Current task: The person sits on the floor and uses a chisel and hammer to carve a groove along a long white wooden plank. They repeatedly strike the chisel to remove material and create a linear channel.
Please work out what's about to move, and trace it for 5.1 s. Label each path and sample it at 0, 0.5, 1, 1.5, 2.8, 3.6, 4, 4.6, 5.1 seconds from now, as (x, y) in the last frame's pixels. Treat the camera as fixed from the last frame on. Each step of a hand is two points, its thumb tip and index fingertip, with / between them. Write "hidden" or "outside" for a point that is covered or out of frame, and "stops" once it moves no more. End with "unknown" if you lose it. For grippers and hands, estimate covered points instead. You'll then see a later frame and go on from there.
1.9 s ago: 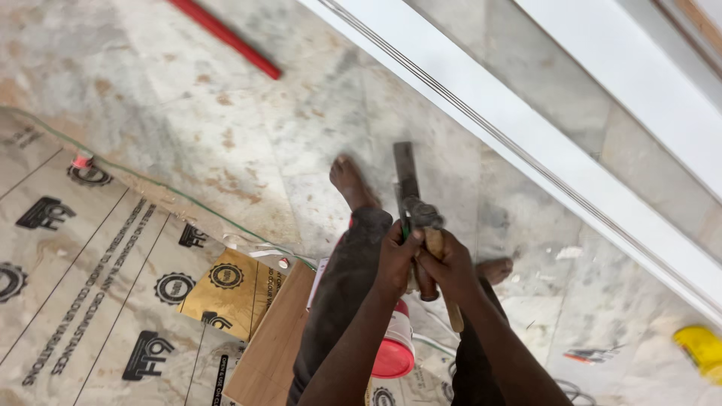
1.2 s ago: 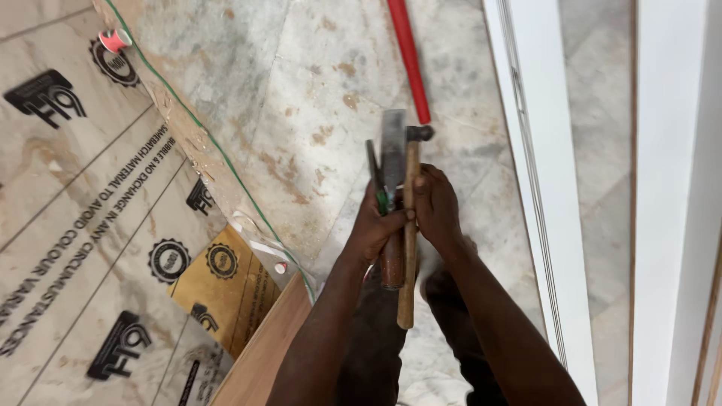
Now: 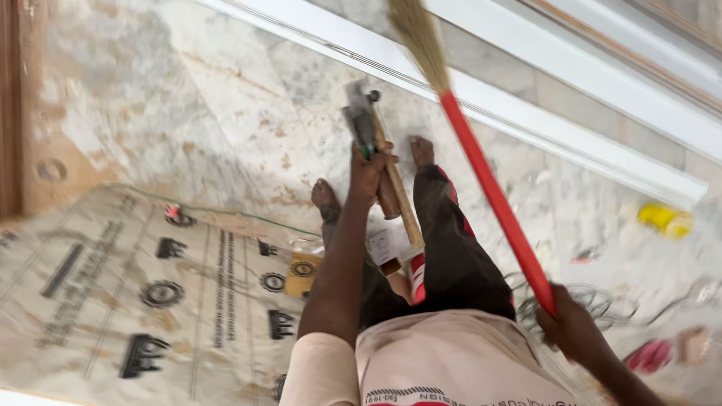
red-handled grass broom: (457, 118) (377, 237) (394, 207) (269, 101) outside (431, 186) outside (393, 34) (411, 80)
wooden-handled hammer: (393, 169) (384, 274) (313, 248) (274, 236) (349, 186) (464, 48) (465, 53) (490, 79) (466, 84)
wide chisel with brown handle: (372, 152) (373, 234) (289, 224) (237, 210) (306, 182) (424, 45) (426, 49) (455, 71) (425, 76)
narrow chisel with green band: (363, 149) (366, 228) (273, 224) (220, 211) (298, 190) (419, 57) (425, 59) (450, 80) (420, 85)
left hand: (389, 156)/(377, 139) (393, 246)/(385, 223) (310, 234)/(286, 200) (256, 211)/(235, 181) (316, 175)/(294, 168) (435, 36)/(420, 28) (441, 39)/(427, 32) (467, 64)/(456, 55) (438, 70)/(428, 62)
right hand: (531, 306)/(540, 290) (396, 326)/(399, 311) (442, 356)/(451, 323) (288, 199)/(290, 180) (455, 51)/(439, 21) (515, 20)/(516, 8) outside outside outside

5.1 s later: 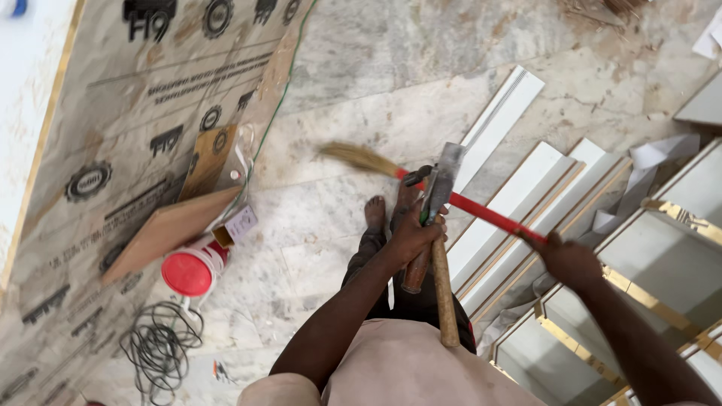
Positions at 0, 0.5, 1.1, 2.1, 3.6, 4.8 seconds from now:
red-handled grass broom: (415, 182) (482, 43) (643, 83) (463, 213) (330, 281) (330, 281)
wooden-handled hammer: (440, 254) (396, 235) (416, 251) (403, 389) (402, 265) (415, 269)
wide chisel with brown handle: (433, 217) (385, 188) (395, 164) (435, 325) (416, 227) (432, 211)
narrow chisel with green band: (425, 214) (376, 185) (383, 153) (419, 245) (412, 196) (435, 183)
left hand: (443, 229)/(443, 212) (396, 200)/(399, 178) (396, 178)/(405, 155) (395, 256)/(416, 250) (409, 204)/(407, 194) (430, 185)/(435, 182)
right hand: (543, 252)/(525, 230) (552, 226)/(559, 192) (495, 246)/(510, 244) (281, 261)/(284, 250) (361, 214)/(366, 219) (271, 190)/(278, 204)

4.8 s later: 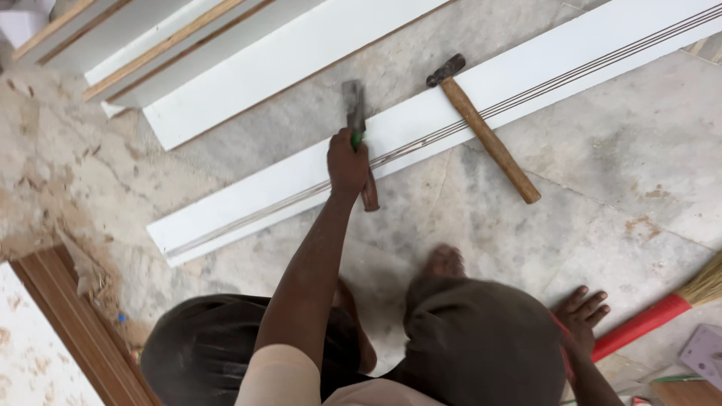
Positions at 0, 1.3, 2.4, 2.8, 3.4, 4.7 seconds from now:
wide chisel with brown handle: (361, 147) (269, 117) stops
narrow chisel with green band: (357, 138) outside outside outside (123, 154) (379, 71)
long white grooved plank: (496, 88) (496, 88) (496, 88) (496, 88) (496, 88) (451, 83)
left hand: (363, 141)/(356, 136) outside outside outside (77, 167)/(96, 141) (198, 213)/(178, 230)
right hand: (553, 311)/(590, 290) (356, 322)/(356, 298) outside outside (155, 186)/(133, 149) (377, 84)/(393, 63)

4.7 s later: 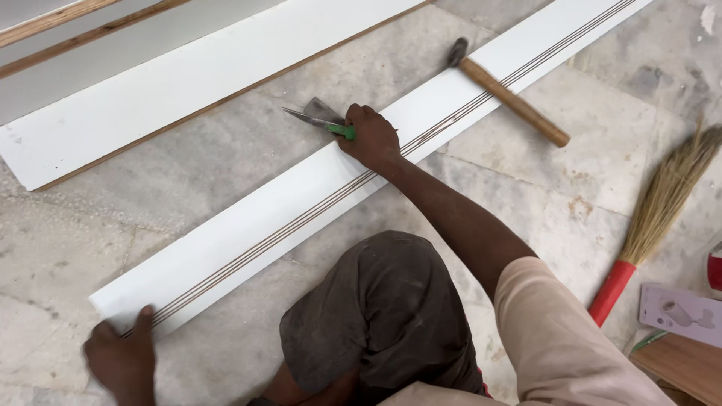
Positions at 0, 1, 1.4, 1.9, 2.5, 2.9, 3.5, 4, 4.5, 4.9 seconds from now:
wooden-handled hammer: (505, 96) (505, 96) (505, 96) (505, 96) (508, 107) (429, 143) outside (163, 400) (211, 317) (260, 282)
wide chisel with brown handle: (333, 118) (338, 204) (299, 180) (211, 108) stops
narrow chisel with green band: (342, 131) (353, 119) (361, 120) (327, 139) (185, 285) (60, 343) (64, 332) (119, 306) (201, 230) (250, 216)
long white grooved plank: (423, 118) (318, 163) stops
left hand: (154, 310)/(127, 338) (346, 209)/(352, 187) (301, 188)/(303, 174) (292, 155)/(287, 119) (194, 295)/(188, 279) (84, 335)/(78, 328) (84, 314)/(85, 311) (136, 299)/(135, 288) (218, 226)/(194, 212) (267, 209)/(254, 199)
right hand: (341, 142)/(352, 124) (355, 123)/(357, 113) (361, 123)/(363, 117) (326, 142)/(324, 137) (511, 130)/(536, 113) (441, 131)/(436, 128) (226, 376)/(220, 354) (262, 334)/(266, 326) (279, 292)/(283, 284) (304, 279)/(310, 273)

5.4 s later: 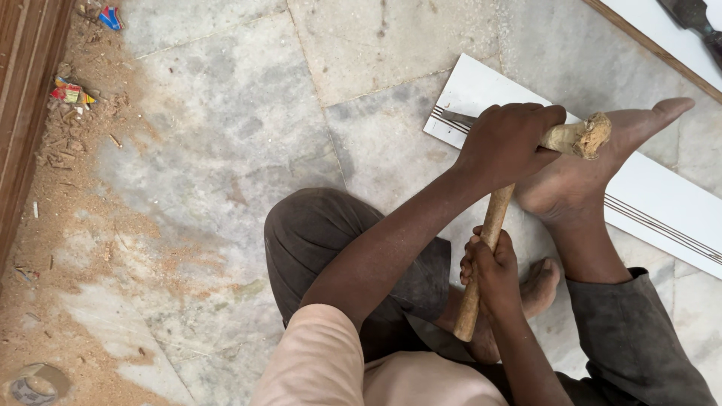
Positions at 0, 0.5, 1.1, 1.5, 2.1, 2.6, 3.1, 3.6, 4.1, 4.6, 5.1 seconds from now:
wooden-handled hammer: (492, 223) (494, 224) (564, 240) (657, 277) (642, 280) (684, 321) outside outside (716, 365) (630, 321) (621, 313)
narrow chisel with green band: (521, 130) (521, 131) (511, 65) (487, 64) (494, 56) (467, 48) (478, 64) (476, 67) (499, 32) (501, 39) (523, 59)
left hand: (555, 156)/(558, 123) (554, 155)/(560, 125) (544, 97)/(538, 63) (523, 93)/(509, 78) (523, 89)/(526, 60) (502, 77)/(479, 77) (511, 90)/(487, 75) (502, 94)/(487, 76) (519, 56)/(505, 43) (532, 66)/(508, 59) (548, 89)/(532, 70)
right hand: (473, 239)/(476, 232) (473, 241)/(475, 234) (518, 241)/(519, 231) (564, 271)/(592, 252) (550, 250)/(578, 221) (565, 252)/(601, 223) (658, 317)/(671, 287) (604, 275)/(618, 259) (589, 269)/(586, 270) (561, 272)/(553, 280) (554, 267)/(548, 276)

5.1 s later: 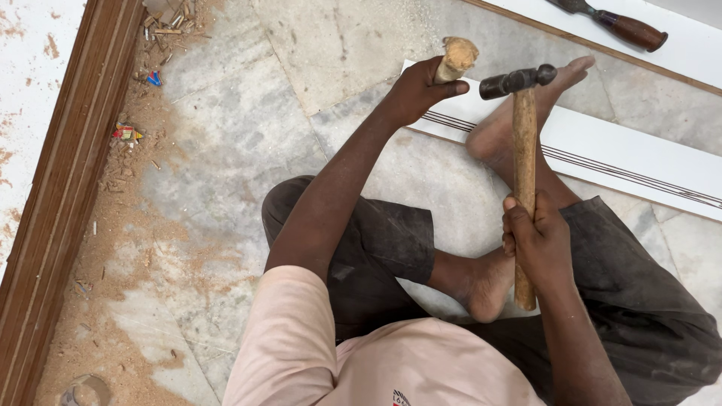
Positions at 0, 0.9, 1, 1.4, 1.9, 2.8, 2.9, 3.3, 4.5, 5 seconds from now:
wooden-handled hammer: (525, 175) (632, 126) (699, 207) (619, 125) (501, 172) (513, 184) (512, 185) (516, 179) (499, 174) (534, 192)
narrow chisel with green band: (447, 73) (439, 75) (438, 78) (435, 84) (440, 87) (441, 71) (442, 70) (447, 78) (447, 88) (429, 62)
left hand: (468, 86)/(457, 81) (459, 91)/(449, 88) (458, 93)/(449, 88) (453, 101)/(445, 98) (453, 107)/(449, 95) (462, 84)/(449, 82) (463, 85)/(450, 82) (463, 95)/(455, 89) (456, 108)/(455, 87) (440, 82)/(441, 62)
right hand: (506, 198)/(509, 212) (591, 182)/(602, 173) (590, 193)/(597, 183) (563, 183)/(567, 178) (497, 188)/(503, 184) (499, 206)/(501, 215) (498, 207)/(500, 212) (500, 206)/(500, 216) (482, 197)/(482, 203) (514, 211)/(514, 224)

